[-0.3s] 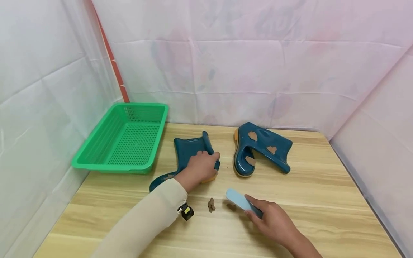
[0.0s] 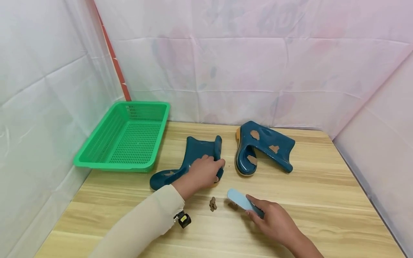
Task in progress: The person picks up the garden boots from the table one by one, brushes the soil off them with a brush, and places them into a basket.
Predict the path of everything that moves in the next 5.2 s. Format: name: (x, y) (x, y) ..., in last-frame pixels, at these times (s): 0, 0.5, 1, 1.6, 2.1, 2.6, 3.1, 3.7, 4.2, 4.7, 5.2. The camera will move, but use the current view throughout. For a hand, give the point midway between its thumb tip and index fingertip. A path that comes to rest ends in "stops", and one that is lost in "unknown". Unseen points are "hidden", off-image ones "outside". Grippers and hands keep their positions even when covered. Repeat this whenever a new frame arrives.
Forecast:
dark teal rubber boot: (196, 161) (199, 166) (199, 166) (198, 166) (198, 166) (199, 162) (205, 152) (213, 152) (201, 161) (197, 160) (191, 154)
light blue brush: (244, 203) (249, 204) stops
brown soil clump: (170, 173) (169, 170) (170, 169) (170, 169) (170, 169) (170, 168) hidden hidden hidden hidden (212, 155)
left hand: (225, 175) (220, 190) (231, 186) (232, 179) (230, 179) (229, 171) (227, 153) (206, 156) (186, 165) (188, 166) (181, 157)
right hand: (251, 206) (256, 208) stops

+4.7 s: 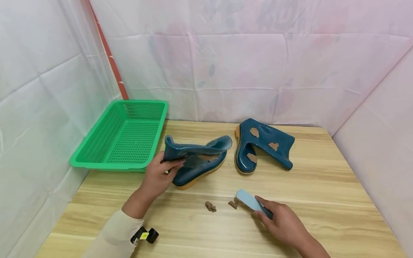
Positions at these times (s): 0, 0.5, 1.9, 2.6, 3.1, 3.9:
dark teal rubber boot: (196, 160) (190, 153) (189, 157) stops
light blue brush: (253, 202) (252, 201) (248, 189) (235, 178) (233, 185) (237, 178)
brown soil clump: hidden (212, 154) (219, 176) stops
left hand: (187, 166) (179, 157) stops
right hand: (259, 207) (259, 207) (256, 193) (244, 181) (242, 187) (244, 183)

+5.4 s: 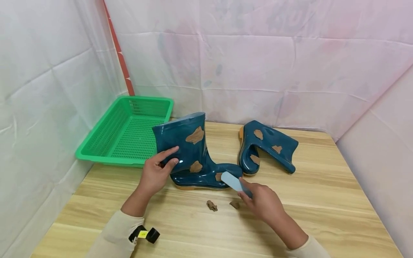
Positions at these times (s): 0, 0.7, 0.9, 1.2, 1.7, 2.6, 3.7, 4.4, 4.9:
brown soil clump: (219, 177) (219, 177) (221, 177) (221, 177) (221, 177) (220, 177) hidden hidden (229, 183)

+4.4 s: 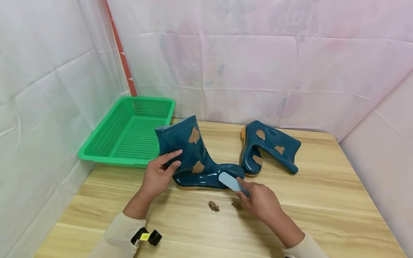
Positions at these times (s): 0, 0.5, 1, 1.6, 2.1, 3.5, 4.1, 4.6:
light blue brush: (233, 184) (243, 182) (253, 188) (243, 180) (218, 169) (217, 174) stops
brown soil clump: hidden (231, 183) (240, 188) hidden hidden hidden hidden hidden
right hand: (241, 187) (251, 186) (261, 191) (250, 183) (225, 173) (223, 176) stops

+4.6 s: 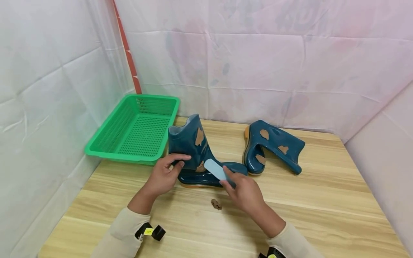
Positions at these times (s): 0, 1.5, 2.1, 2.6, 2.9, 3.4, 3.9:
light blue brush: (219, 173) (211, 179) (214, 179) (210, 178) (218, 175) (220, 184) (214, 186)
brown soil clump: (201, 167) (203, 165) (204, 165) (204, 165) (203, 168) (202, 173) (198, 176)
right hand: (224, 176) (218, 182) (222, 182) (218, 182) (226, 178) (228, 186) (221, 188)

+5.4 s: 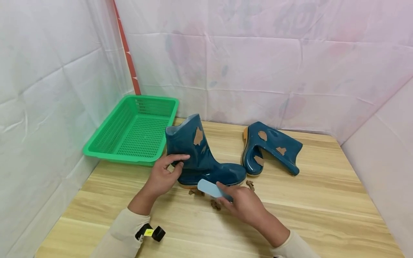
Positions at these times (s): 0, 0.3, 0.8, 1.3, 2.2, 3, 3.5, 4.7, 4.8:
light blue brush: (214, 191) (218, 188) (219, 187) (221, 168) (232, 156) (229, 155) (231, 156) (210, 157) (204, 161)
left hand: (188, 163) (190, 160) (185, 151) (189, 156) (183, 152) (183, 157) (183, 149) (180, 151) (180, 151)
right hand: (221, 193) (224, 191) (227, 190) (228, 172) (238, 160) (236, 158) (238, 160) (217, 160) (213, 163)

